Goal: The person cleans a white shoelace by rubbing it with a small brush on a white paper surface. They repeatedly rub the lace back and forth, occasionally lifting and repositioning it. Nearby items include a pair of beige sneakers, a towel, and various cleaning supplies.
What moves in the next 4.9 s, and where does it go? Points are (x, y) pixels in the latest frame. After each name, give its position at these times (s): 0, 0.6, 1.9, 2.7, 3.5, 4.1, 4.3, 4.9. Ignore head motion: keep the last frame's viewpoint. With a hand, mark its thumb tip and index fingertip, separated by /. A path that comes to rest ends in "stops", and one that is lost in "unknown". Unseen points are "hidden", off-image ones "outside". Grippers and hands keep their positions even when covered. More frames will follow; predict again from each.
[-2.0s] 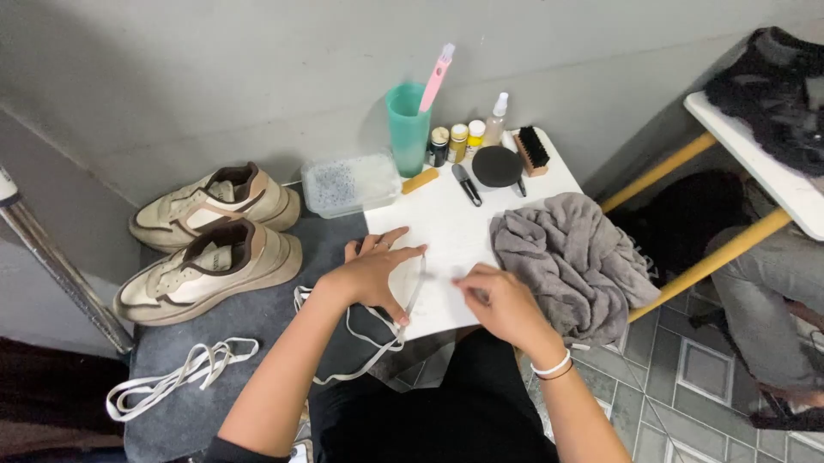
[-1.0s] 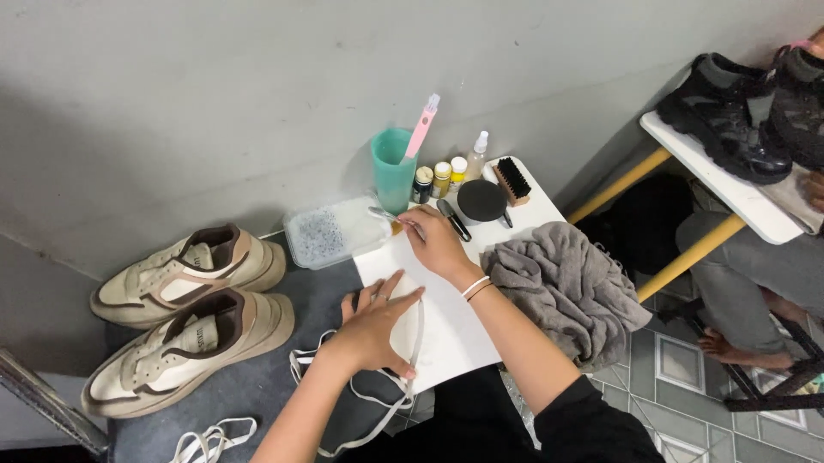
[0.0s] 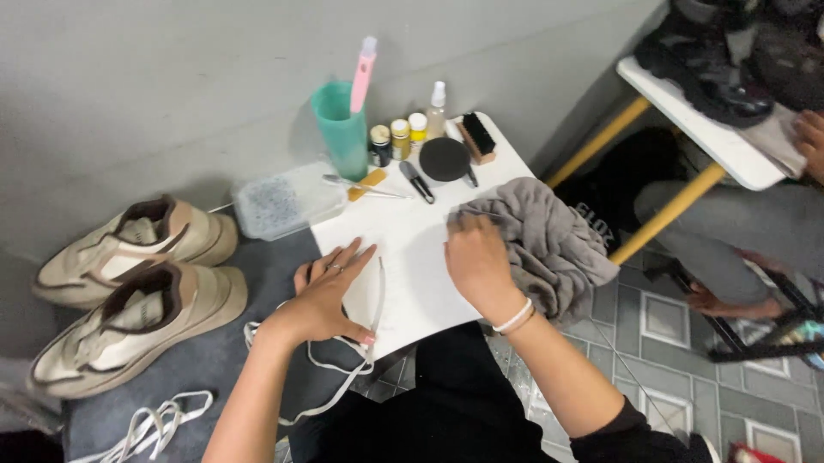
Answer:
white shoelace: (364, 360) (358, 358) (275, 373) (271, 377) stops
grey towel: (541, 244) (530, 251) (517, 248) (518, 248) (530, 245) (532, 243) (537, 243) (541, 240)
left hand: (377, 347)/(372, 249) (345, 307)/(347, 266) (365, 348)/(368, 347) (367, 346)/(367, 355) (368, 347)/(367, 350) (367, 349)/(368, 348) (368, 347)/(367, 350) (365, 351)/(367, 343)
right hand: (448, 242)/(454, 232) (406, 319)/(397, 316) (386, 305)/(371, 295) (376, 281)/(365, 277) (413, 242)/(398, 230) (405, 236)/(400, 227) (434, 231)/(432, 225) (433, 241)/(423, 232)

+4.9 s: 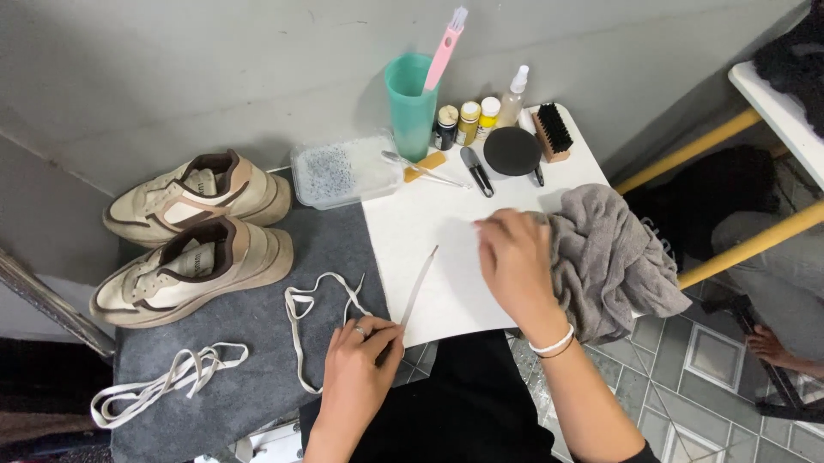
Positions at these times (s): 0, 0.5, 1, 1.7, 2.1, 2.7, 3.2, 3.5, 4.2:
white shoelace: (301, 347) (302, 348) (300, 349) (303, 356) (307, 344) (384, 335) (396, 318) (398, 317) (402, 321)
grey towel: (608, 260) (591, 267) stops
left hand: (398, 338)/(401, 331) (399, 334)/(393, 320) (394, 332)/(395, 331) (418, 320)/(416, 314) (418, 306)/(431, 278) (409, 273)/(421, 267) (407, 275)/(412, 278) (400, 266)/(403, 278) (432, 277)/(429, 281)
right hand: (485, 239)/(476, 228) (429, 274)/(416, 276) (441, 270)/(434, 276) (428, 306)/(422, 298) (448, 299)/(436, 281) (456, 295)/(460, 266) (452, 285)/(446, 258) (460, 285)/(448, 266) (437, 278)/(432, 252)

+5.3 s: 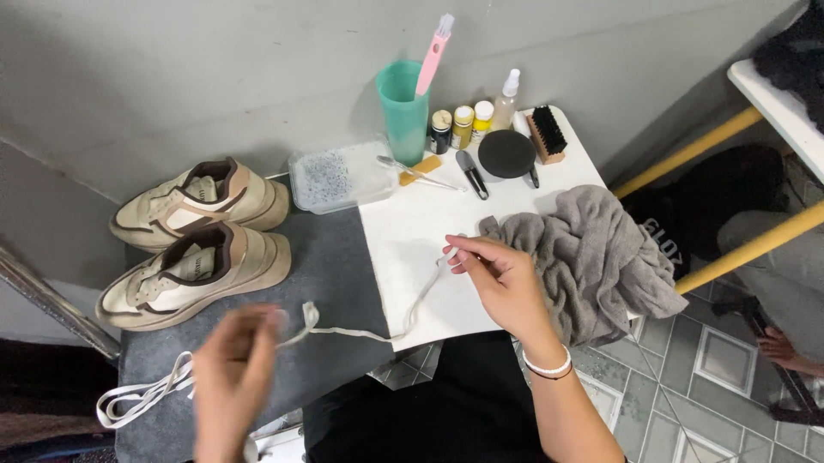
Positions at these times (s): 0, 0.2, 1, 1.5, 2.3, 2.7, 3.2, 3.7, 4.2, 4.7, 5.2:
white shoelace: (358, 333) (348, 335) (301, 338) (289, 335) (306, 332) (309, 333) (317, 339) (314, 338) (311, 337) (310, 333) (307, 328)
left hand: (279, 324)/(285, 315) (255, 323)/(235, 296) (391, 304)/(400, 312) (371, 318)/(380, 329) (386, 319)/(389, 320) (400, 331)/(403, 318) (399, 336)/(402, 325) (393, 349)/(393, 330) (390, 350)/(390, 329) (391, 338)/(392, 325) (391, 318)/(394, 318)
right hand: (463, 254)/(447, 241) (443, 263)/(429, 253) (455, 260)/(461, 224) (456, 243)/(468, 221) (451, 234)/(449, 206) (462, 258)/(439, 253) (462, 265)/(441, 254) (471, 278)/(459, 268) (478, 287)/(466, 277) (470, 220)/(458, 208) (438, 178)/(418, 169)

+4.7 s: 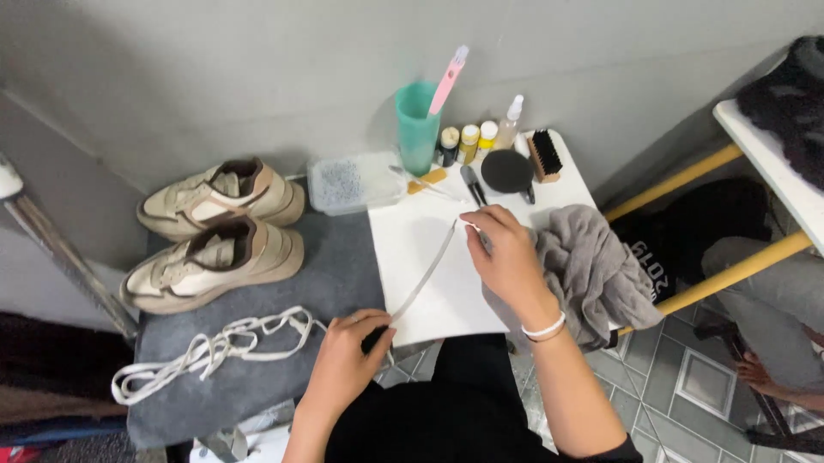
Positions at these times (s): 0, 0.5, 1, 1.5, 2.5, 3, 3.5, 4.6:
small clear toothbrush: (426, 184) (417, 180) (387, 168) (400, 172) (452, 277) (453, 271) (445, 279) (454, 268)
white shoelace: (318, 323) (315, 318) (314, 320) (314, 317) (363, 351) stops
left hand: (393, 332)/(394, 321) (393, 314)/(395, 315) (389, 313)/(394, 314) (390, 312)/(394, 312) (409, 304)/(438, 255) (400, 309)/(438, 255) stops
right hand: (471, 228)/(461, 217) (442, 189)/(425, 180) (420, 175)/(403, 164) (415, 177)/(400, 175) (470, 292)/(457, 273) (473, 290)/(458, 267) (464, 297)/(452, 285) (465, 287)/(458, 281)

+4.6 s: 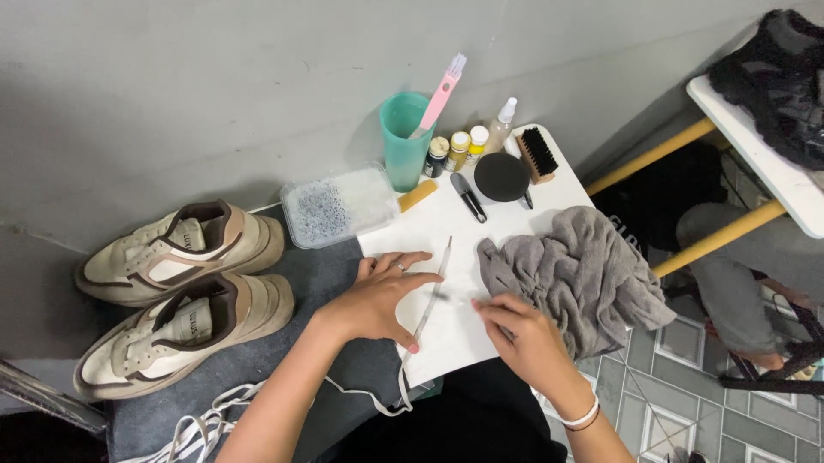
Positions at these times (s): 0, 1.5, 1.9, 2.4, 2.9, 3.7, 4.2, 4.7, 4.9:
small clear toothbrush: (469, 301) (456, 325) (457, 327) (458, 320) (461, 313) (464, 304) (453, 326) stops
right hand: (483, 320)/(474, 313) (473, 343)/(458, 327) (473, 344)/(458, 332) (475, 339)/(467, 333) (477, 332)/(464, 317) (478, 323)/(469, 309) (469, 344)/(453, 332) (475, 340)/(465, 327) (475, 342)/(463, 331)

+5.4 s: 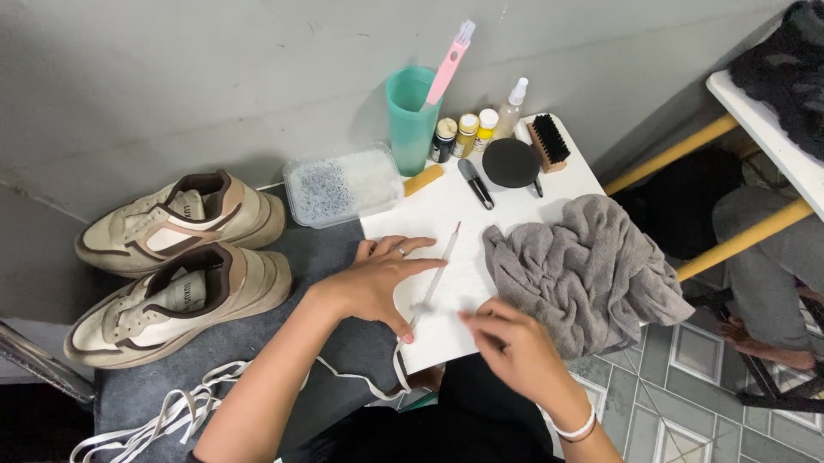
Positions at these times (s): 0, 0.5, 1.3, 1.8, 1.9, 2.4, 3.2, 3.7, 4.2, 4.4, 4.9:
small clear toothbrush: (452, 313) (449, 317) (453, 313) (453, 313) (464, 296) (457, 310) (475, 287) (461, 293) (470, 289) (468, 295) (467, 235)
right hand: (471, 335)/(456, 318) (471, 335)/(456, 319) (472, 332)/(456, 317) (473, 331)/(457, 314) (478, 316)/(469, 308) (475, 328)/(460, 319) (488, 308)/(479, 300) (477, 310)/(465, 296) (484, 309)/(477, 301) (480, 314)/(471, 307) (485, 255)/(475, 250)

